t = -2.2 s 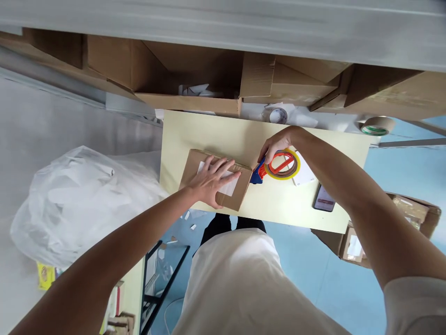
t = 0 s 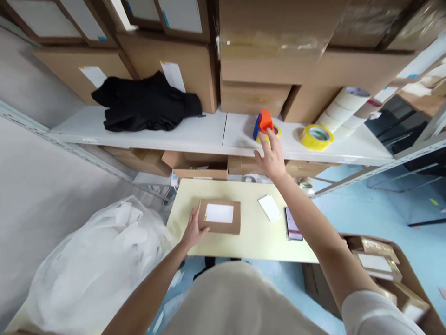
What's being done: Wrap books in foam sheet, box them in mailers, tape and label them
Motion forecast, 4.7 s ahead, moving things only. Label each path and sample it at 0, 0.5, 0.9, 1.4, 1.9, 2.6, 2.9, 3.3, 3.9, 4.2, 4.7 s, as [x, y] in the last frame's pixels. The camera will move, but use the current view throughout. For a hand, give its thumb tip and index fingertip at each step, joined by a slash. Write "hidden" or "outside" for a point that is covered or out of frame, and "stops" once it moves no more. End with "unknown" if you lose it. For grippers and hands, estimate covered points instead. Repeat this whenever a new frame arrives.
cardboard mailer box: [220, 216] [221, 216] [222, 217] [228, 220] stops
white shipping label: [270, 207] [270, 207] [270, 207] [270, 207] [270, 207] [270, 207] [270, 207] [270, 207] [270, 207] [271, 204] [262, 202]
left hand: [207, 227]/[199, 208] [204, 239]/[201, 218] [203, 232]/[203, 220] [210, 217]/[209, 224] [216, 233]/[216, 217] [217, 232]/[218, 221] [218, 229]/[220, 220] [230, 222]/[232, 214] [258, 217]/[259, 215] [268, 211]/[269, 202] [263, 196]/[264, 191]
right hand: [257, 157]/[259, 138] [235, 244]/[244, 218] [237, 232]/[238, 225] [244, 223]/[247, 224] [240, 233]/[241, 221] [250, 230]/[239, 223] [251, 230]/[241, 221] [266, 219]/[265, 210] [271, 221]/[268, 220] [270, 214]/[272, 217] [275, 210]/[274, 206]

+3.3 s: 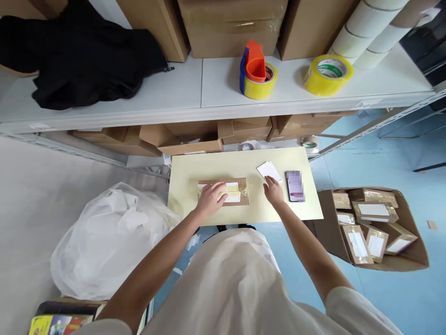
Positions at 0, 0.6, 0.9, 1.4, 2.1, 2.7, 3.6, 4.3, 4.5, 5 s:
white shipping label: [269, 171] [269, 171] [269, 170] [259, 170] [250, 166] [251, 167] [241, 185] [234, 192] [232, 194] [219, 206]
left hand: [226, 194]/[228, 185] [256, 185]/[257, 182] [266, 178]/[268, 168] [260, 162]/[261, 157] [270, 167]/[267, 172] [263, 156]/[261, 159] [224, 198]/[222, 199] [205, 225]/[207, 223] [207, 227]/[210, 225] [214, 231]/[216, 232]
right hand: [265, 185]/[263, 176] [271, 186]/[268, 185] [269, 180]/[272, 182] [273, 176]/[273, 172] [274, 171]/[272, 174] [279, 180]/[273, 177] [232, 206]/[231, 194] [217, 229]/[203, 224] [219, 232]/[205, 226] [215, 235]/[216, 232]

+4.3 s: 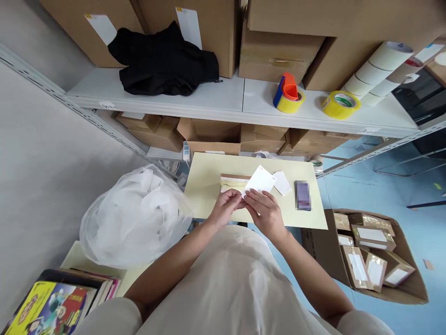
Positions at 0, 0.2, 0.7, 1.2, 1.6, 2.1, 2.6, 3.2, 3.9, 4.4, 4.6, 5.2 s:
white shipping label: [260, 181] [258, 183] [244, 193] [246, 193] [256, 183] [277, 176] [265, 179] [251, 186] [243, 200] [242, 187] stops
white label backing paper: hidden hidden hidden [242, 192] [233, 174] [211, 131] hidden hidden hidden hidden hidden hidden
left hand: [244, 196]/[241, 199] [244, 198]/[243, 201] [248, 204]/[247, 208] [239, 192]/[237, 197] [216, 169]/[215, 171] [212, 138]/[213, 139] [237, 161]/[236, 153] [235, 186]/[234, 187] [228, 197]/[227, 200] [230, 185]/[228, 181] [231, 187]/[228, 182] [241, 193]/[245, 181]
right hand: [248, 206]/[239, 198] [250, 208]/[241, 200] [248, 209]/[247, 208] [254, 195]/[255, 198] [272, 184]/[272, 188] [281, 181]/[282, 186] [268, 181]/[268, 186] [269, 190]/[272, 184] [258, 197]/[260, 202] [257, 185]/[257, 188] [256, 186]/[255, 188] [241, 191]/[246, 179]

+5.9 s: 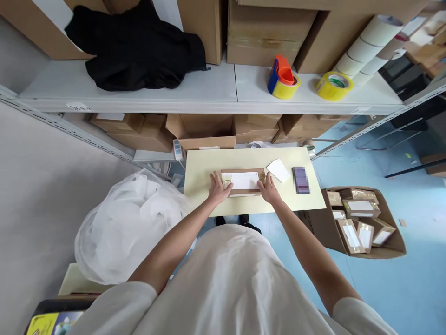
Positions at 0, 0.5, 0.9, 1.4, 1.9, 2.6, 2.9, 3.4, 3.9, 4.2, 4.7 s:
cardboard mailer box: [242, 181] [245, 182] [244, 181] [235, 186] [267, 210] [355, 212] stops
white shipping label: [244, 181] [248, 180] [245, 180] [235, 188] [265, 213] [355, 211] stops
yellow and purple cartoon book: [56, 325] [56, 325] [56, 325] [56, 325] [56, 325] [56, 325] [56, 325] [56, 325] [56, 325] [56, 325] outside
left hand: [231, 183]/[215, 172] [229, 187]/[224, 178] [227, 187]/[223, 177] [224, 179]/[222, 178] [280, 184]/[276, 182] [388, 202]/[396, 188] [352, 192]/[352, 180] [243, 196]/[241, 190] [207, 238]/[202, 232] [176, 290]/[172, 285] outside
right hand: [258, 182]/[268, 172] [263, 186]/[265, 181] [265, 186]/[262, 179] [261, 178]/[260, 177] [318, 215]/[310, 220] [417, 252]/[442, 257] [384, 238]/[394, 237] [270, 186]/[267, 183] [218, 209]/[214, 208] [188, 242]/[181, 246] [94, 329]/[89, 324]

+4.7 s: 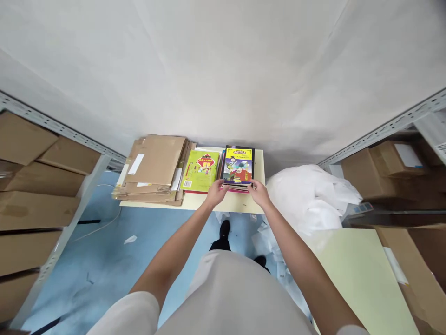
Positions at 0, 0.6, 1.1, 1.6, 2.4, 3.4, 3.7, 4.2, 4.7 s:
yellow and purple cartoon book: [238, 166] [235, 175] [237, 189] [317, 261] outside outside outside outside outside
left hand: [230, 187]/[226, 181] [229, 186]/[225, 186] [221, 202]/[223, 197] [296, 259]/[300, 250] outside/[371, 318] outside/[406, 331] outside outside outside
right hand: [249, 186]/[248, 180] [246, 184]/[245, 185] [250, 192]/[250, 191] [379, 283]/[356, 270] outside outside outside outside outside

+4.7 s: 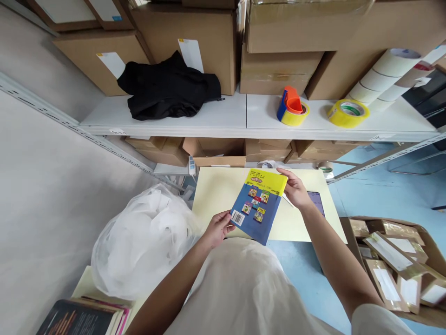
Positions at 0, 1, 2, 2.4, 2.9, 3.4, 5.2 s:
yellow and purple cartoon book: [259, 205] [247, 200] [228, 189] [210, 180] [208, 178] [206, 178] [229, 164]
left hand: [232, 215]/[235, 213] [232, 213]/[234, 210] [219, 204]/[221, 199] [202, 192]/[204, 189] [200, 191]/[202, 187] [204, 195]/[203, 187] [295, 117]/[286, 112]
right hand: [280, 181]/[276, 171] [269, 189]/[264, 187] [246, 199]/[245, 191] [220, 188]/[222, 181] [222, 189]/[222, 183] [223, 194]/[228, 186] [301, 120]/[307, 107]

